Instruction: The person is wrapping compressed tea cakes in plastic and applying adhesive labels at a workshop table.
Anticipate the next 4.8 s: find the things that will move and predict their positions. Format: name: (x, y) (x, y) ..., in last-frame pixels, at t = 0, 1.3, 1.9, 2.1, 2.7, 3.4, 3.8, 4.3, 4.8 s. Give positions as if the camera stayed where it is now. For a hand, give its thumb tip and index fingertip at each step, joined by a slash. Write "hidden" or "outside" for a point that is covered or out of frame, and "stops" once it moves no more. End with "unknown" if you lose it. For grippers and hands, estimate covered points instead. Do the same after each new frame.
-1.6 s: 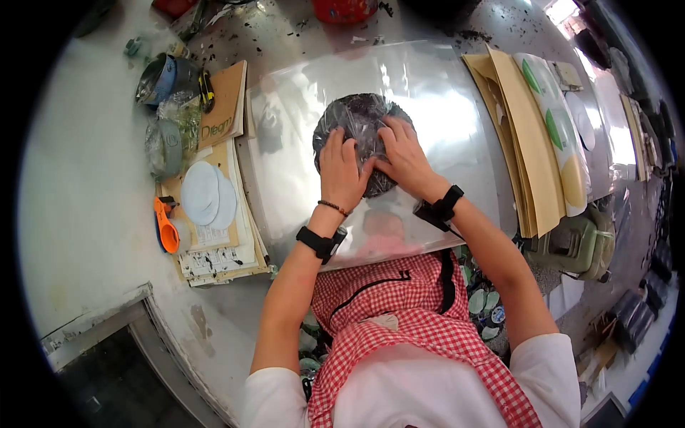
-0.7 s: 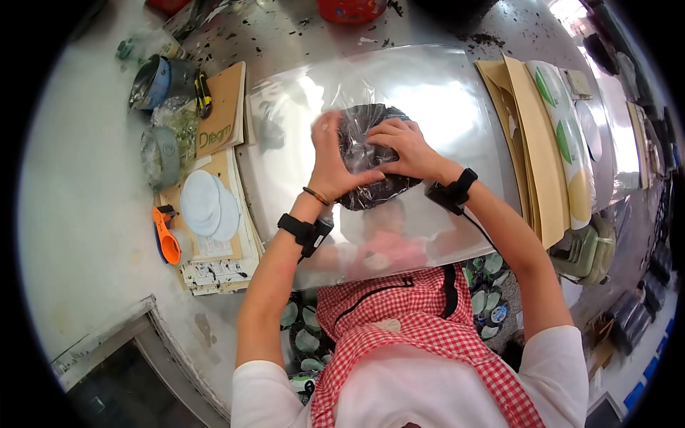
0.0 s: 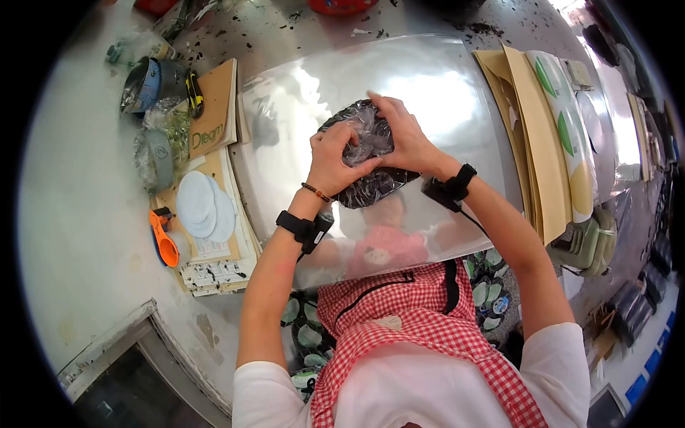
plastic-wrapped dark tea cake: (368, 153) (377, 160) (389, 157) (372, 157) (373, 156) (371, 165) (365, 166) (356, 167) (367, 167)
round green label: (568, 131) (575, 130) (587, 149) (567, 122) (574, 125) (570, 125) (577, 128) (628, 189) (368, 163)
left hand: (377, 164)/(355, 142) (382, 157)/(382, 129) (376, 154)/(370, 123) (373, 146)/(366, 120) (379, 143)/(372, 115) (377, 153)/(370, 122) unknown
right hand: (371, 152)/(369, 103) (562, 140)/(562, 135) (566, 141)/(569, 137) (545, 115)/(543, 114) (545, 133)/(554, 119) (563, 137)/(563, 136) (586, 134)/(582, 136) (620, 203)/(617, 187) (405, 181)/(379, 173)

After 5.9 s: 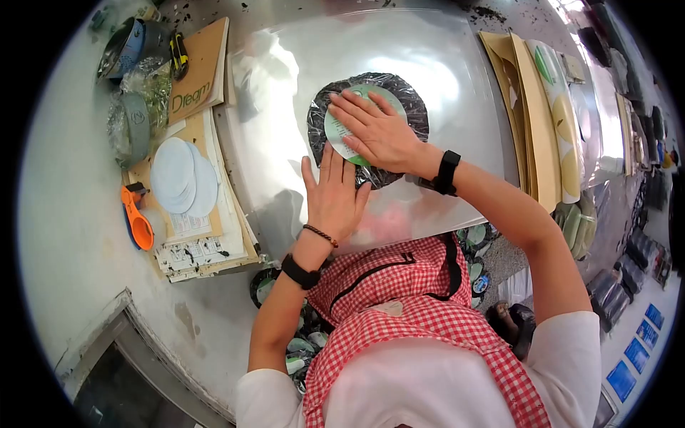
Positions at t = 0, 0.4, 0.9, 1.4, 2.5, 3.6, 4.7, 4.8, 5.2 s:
plastic-wrapped dark tea cake: (367, 129) (372, 131) (317, 162) hidden hidden hidden hidden hidden hidden
dark round tea cake: hidden hidden hidden hidden hidden (501, 130) (429, 145) (429, 146) (432, 136)
round green label: (364, 123) (374, 114) (314, 155) hidden hidden hidden hidden hidden hidden
left hand: (363, 181)/(349, 154) (376, 136)/(349, 99) (291, 182)/(265, 162) (216, 250)/(214, 251) (176, 178)/(174, 177) (127, 169)/(125, 171) (383, 162)/(408, 147) (382, 161)/(407, 146) (398, 157)/(416, 143)
right hand: (347, 135)/(334, 105) (356, 147)/(343, 110) (401, 196)/(391, 154) (418, 209)/(402, 166) unknown

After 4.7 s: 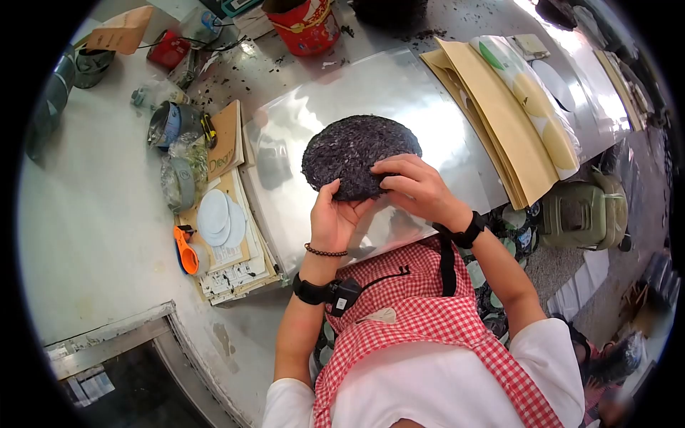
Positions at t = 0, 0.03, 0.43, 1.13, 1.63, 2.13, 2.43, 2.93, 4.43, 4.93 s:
dark round tea cake: (361, 156) (361, 157) (371, 151) (331, 154) (345, 151) (357, 153) (355, 153) (356, 153) (337, 152) (339, 150)
clear plastic wrapping sheet: (369, 166) (369, 166) (369, 166) (369, 166) (365, 166) (347, 160) (353, 158) (356, 158) (351, 153) (351, 149)
left hand: (333, 177)/(355, 164) (333, 177)/(355, 164) (345, 172)/(363, 160) (311, 245)/(308, 222) (327, 267)/(317, 259) (310, 253)/(311, 248) (310, 247)/(307, 241) (313, 238)/(309, 235) (358, 165)/(325, 151) (341, 161)/(332, 150)
right hand: (390, 190)/(384, 179) (389, 190)/(384, 179) (447, 155)/(443, 153) (361, 179)/(341, 165) (371, 200)/(355, 171) (368, 204)/(358, 173) (366, 204)/(355, 173) (366, 205)/(356, 174) (352, 152)/(352, 133) (343, 165)/(345, 150)

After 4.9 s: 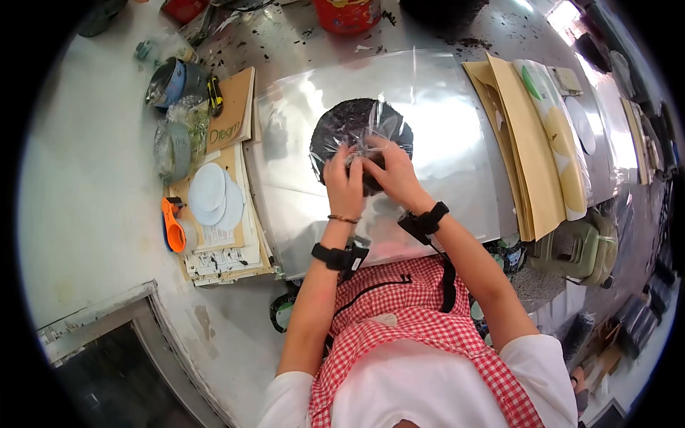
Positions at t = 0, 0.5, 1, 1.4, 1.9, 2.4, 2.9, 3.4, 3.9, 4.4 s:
dark round tea cake: (362, 147) (359, 146) (359, 147) (363, 149) (361, 149) (378, 155) (376, 158) (375, 161) (367, 157) (362, 159)
clear plastic wrapping sheet: (366, 141) (358, 139) (355, 137) (362, 144) (361, 150) (378, 155) (380, 157) (381, 159) (366, 157) (363, 159)
round green label: (533, 80) (533, 80) (533, 80) (533, 80) (533, 80) (533, 80) (544, 87) (557, 76) (495, 84) (366, 152)
left hand: (363, 160)/(353, 144) (354, 152)/(349, 138) (357, 152)/(347, 132) (358, 156)/(349, 134) (373, 148)/(360, 115) (380, 155)/(382, 132) unknown
right hand: (363, 164)/(368, 147) (373, 149)/(371, 122) (361, 154)/(357, 120) (361, 148)/(358, 107) (364, 153)/(358, 115) (407, 186)/(406, 155) (538, 96)/(540, 92) (578, 85)/(578, 85) (512, 132)/(512, 105) (395, 174)/(371, 154)

